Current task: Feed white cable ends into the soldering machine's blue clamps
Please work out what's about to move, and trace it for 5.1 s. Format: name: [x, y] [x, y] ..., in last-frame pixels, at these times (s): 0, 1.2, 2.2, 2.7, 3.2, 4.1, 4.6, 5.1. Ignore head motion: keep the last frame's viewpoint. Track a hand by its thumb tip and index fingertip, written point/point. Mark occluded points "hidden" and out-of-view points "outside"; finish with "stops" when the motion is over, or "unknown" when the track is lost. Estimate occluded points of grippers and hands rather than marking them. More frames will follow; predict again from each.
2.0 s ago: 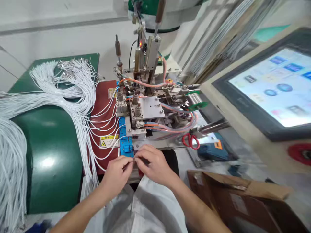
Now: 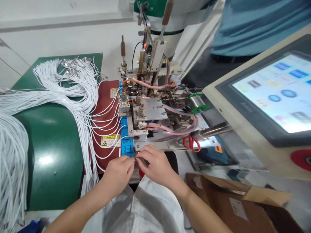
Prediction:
white cable: [102, 169] [102, 163] [99, 162] [98, 163] [98, 162] [108, 156] stops
white cable: hidden hidden hidden hidden hidden [96, 176] [106, 164] [108, 159]
left hand: [133, 162]/[138, 164] [127, 154]/[129, 151] [121, 151]/[127, 151] [121, 151]/[126, 151] [119, 155]/[126, 150] [105, 179]/[101, 185] [128, 162]/[135, 157] [134, 157]/[139, 150]
right hand: [139, 157]/[135, 160] [140, 149]/[139, 153] [136, 146]/[136, 149] [137, 146]/[137, 151] [136, 143]/[139, 153] [153, 145]/[150, 154] [150, 159]/[145, 156] [135, 156]/[137, 158]

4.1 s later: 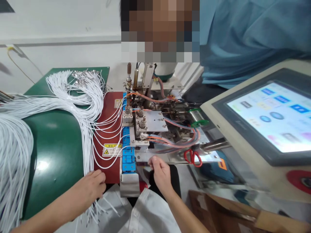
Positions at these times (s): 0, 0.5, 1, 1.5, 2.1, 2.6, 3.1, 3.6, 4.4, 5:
white cable: [96, 184] [108, 172] [110, 167] [107, 167] stops
left hand: [105, 189]/[101, 195] [129, 172]/[136, 168] [135, 167]/[141, 161] [136, 166]/[138, 168] [135, 164]/[137, 163] [132, 166]/[137, 166] [132, 166]/[135, 167] [135, 164]/[135, 165] [134, 166]/[136, 167] [134, 166]/[135, 165]
right hand: [154, 156]/[151, 166] [151, 170]/[146, 167] [137, 166]/[138, 169] [140, 161]/[138, 164] [139, 163]/[137, 166] [139, 164]/[137, 166] [138, 163]/[135, 166] [140, 164]/[136, 165] [139, 162]/[137, 166] [142, 162]/[140, 166]

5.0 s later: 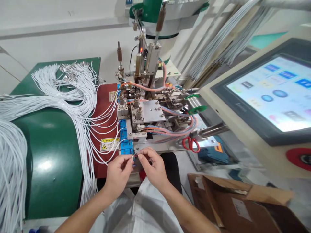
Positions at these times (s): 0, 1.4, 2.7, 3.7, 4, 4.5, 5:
white cable: [104, 164] [103, 168] [103, 164] [99, 163] [99, 163] [99, 159] [107, 157]
left hand: [132, 159]/[134, 157] [131, 162]/[136, 163] [131, 159]/[133, 157] [123, 152]/[126, 155] [122, 153]/[126, 155] [118, 160]/[124, 154] unknown
right hand: [140, 155]/[138, 158] [137, 159]/[134, 160] [137, 156]/[137, 161] [137, 151]/[138, 156] [136, 147]/[137, 155] [146, 143]/[143, 152] [150, 146]/[148, 156]

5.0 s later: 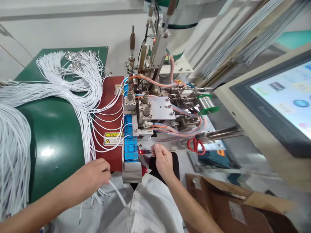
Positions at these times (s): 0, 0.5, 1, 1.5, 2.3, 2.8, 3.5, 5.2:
white cable: hidden [109, 159] [108, 160] [107, 158] [107, 159] [107, 158] [103, 159] [100, 158]
right hand: [155, 144]/[152, 154] [149, 155]/[148, 156] [146, 156]/[143, 159] [146, 155]/[144, 157] [144, 154]/[143, 157] [143, 156]/[140, 159] [144, 150]/[142, 154] [141, 146]/[141, 149]

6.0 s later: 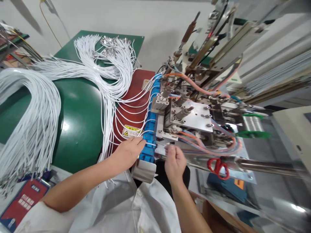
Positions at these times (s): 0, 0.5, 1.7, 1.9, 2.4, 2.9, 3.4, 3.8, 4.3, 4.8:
white cable: [121, 145] [130, 138] stops
white cable: hidden [107, 166] [130, 144] [128, 144] [129, 145] [132, 144] [132, 144] [131, 145] [128, 145] [128, 145]
left hand: [139, 148]/[146, 144] [109, 162]/[108, 172] [161, 157]/[164, 157] [162, 159]/[162, 160] [159, 157]/[160, 157] [158, 156]/[160, 160] [157, 154]/[157, 159] [157, 158]/[156, 163] [154, 156]/[156, 157] [155, 157]/[157, 150]
right hand: [171, 145]/[165, 150] [178, 154]/[171, 161] [171, 157]/[168, 153] [169, 158]/[166, 159] [166, 156]/[165, 156] [165, 155]/[163, 157] [162, 155]/[162, 156] [164, 157]/[161, 158] stops

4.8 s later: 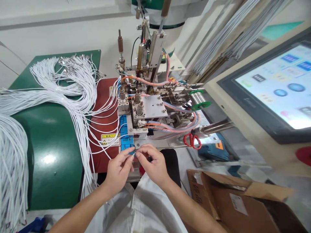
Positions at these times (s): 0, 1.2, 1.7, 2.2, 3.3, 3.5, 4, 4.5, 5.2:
white cable: [107, 155] [100, 159] [100, 159] [101, 160] [107, 154] stops
white cable: hidden hidden hidden hidden [90, 180] [101, 175] [108, 159] [104, 159] [105, 158]
left hand: [132, 157]/[134, 149] [120, 150]/[126, 149] [120, 152]/[126, 150] [120, 155]/[131, 148] [93, 176]/[90, 185] [107, 178]/[103, 183] [139, 161]/[141, 154] [132, 157]/[136, 155] [131, 156]/[134, 155]
right hand: [138, 152]/[137, 157] [137, 145]/[136, 147] [138, 143]/[138, 148] [137, 143]/[139, 152] [149, 144]/[147, 153] [149, 146]/[146, 155] [144, 155]/[142, 157] [140, 155]/[137, 156] [137, 153]/[136, 156]

